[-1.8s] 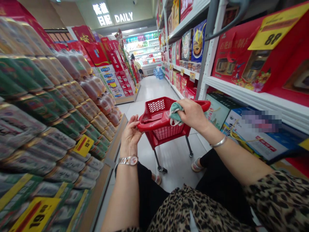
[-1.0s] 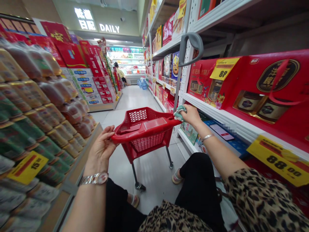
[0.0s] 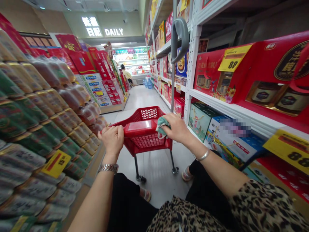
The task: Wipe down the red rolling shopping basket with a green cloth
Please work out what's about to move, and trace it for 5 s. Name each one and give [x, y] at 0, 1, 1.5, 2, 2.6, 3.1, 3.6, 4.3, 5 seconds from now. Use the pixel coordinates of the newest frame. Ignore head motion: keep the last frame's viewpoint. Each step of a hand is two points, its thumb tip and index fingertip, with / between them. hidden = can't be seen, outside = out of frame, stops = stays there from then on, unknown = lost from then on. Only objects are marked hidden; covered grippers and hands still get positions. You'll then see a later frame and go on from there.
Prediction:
red rolling shopping basket: [146, 130] [148, 129] [148, 130] [148, 130] [151, 131] [150, 130] [152, 130] [156, 130] [159, 132]
green cloth: [162, 126] [169, 123] [183, 113] [177, 118] [170, 122] [175, 120] [167, 128] [172, 128] [181, 131]
right hand: [163, 125]/[160, 124] [169, 121]/[167, 117] [182, 112]/[181, 109] [176, 120]/[173, 118] [172, 121]/[169, 121] [176, 120]/[172, 120] [168, 128]/[164, 127] [174, 127]/[169, 126] [183, 130]/[178, 129]

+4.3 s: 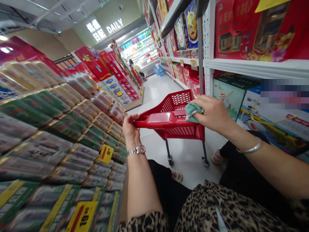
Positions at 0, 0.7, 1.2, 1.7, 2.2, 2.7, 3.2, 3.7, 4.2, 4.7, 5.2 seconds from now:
red rolling shopping basket: [175, 117] [178, 118] [178, 118] [179, 118] stops
green cloth: [193, 112] [205, 114] [206, 114] [207, 115] [207, 115] [196, 121] [179, 124] [163, 119] [174, 126] [208, 123] [208, 120]
left hand: [130, 116]/[133, 116] [127, 121]/[126, 121] [130, 125]/[130, 123] [139, 122]/[141, 123] [140, 120]/[147, 115] stops
right hand: [194, 111]/[189, 111] [206, 112]/[200, 112] [207, 113]/[203, 113] [206, 112]/[202, 113] [206, 112]/[202, 112] [197, 119]/[191, 117] [181, 120]/[177, 121] [164, 116]/[163, 116] [175, 124]/[170, 124] [211, 126]/[200, 118] [200, 130]/[188, 130]

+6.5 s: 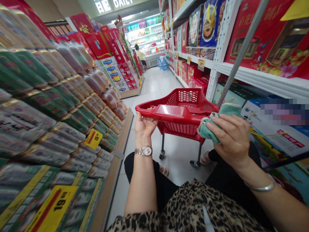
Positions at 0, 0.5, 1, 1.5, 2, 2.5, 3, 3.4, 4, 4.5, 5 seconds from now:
red rolling shopping basket: [180, 114] [180, 114] [180, 114] [180, 114] [180, 114] [169, 114] [176, 116] [171, 120] [168, 119] [162, 119] [159, 117]
green cloth: [216, 123] [215, 126] [207, 135] [202, 133] [228, 119] [184, 131] [174, 137] [201, 114] [160, 118] [145, 106] [145, 101]
left hand: [135, 111]/[147, 107] [137, 110]/[146, 108] [135, 111]/[147, 107] [135, 110]/[146, 108] [131, 109]/[141, 107] [121, 108]/[131, 105] [147, 125]/[148, 126] [147, 125]/[145, 121] [140, 124]/[135, 118] [133, 123]/[132, 120] [132, 119]/[133, 113]
right hand: [216, 131]/[204, 125] [204, 134]/[195, 133] [208, 139]/[199, 136] [207, 136]/[197, 134] [233, 120]/[224, 111] [185, 133]/[176, 126] [172, 148]/[166, 147] [205, 116]/[199, 107] [162, 118]/[155, 120] [146, 105]/[143, 108] [146, 100]/[143, 103]

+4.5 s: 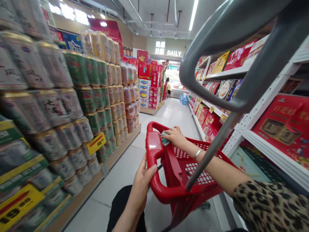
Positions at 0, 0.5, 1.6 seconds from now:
green cloth: [165, 138] [166, 132] [192, 159]
left hand: [157, 162]/[150, 150] [155, 154]/[155, 144] unknown
right hand: [167, 138]/[162, 138] [167, 132]/[163, 132] [199, 161]/[187, 154]

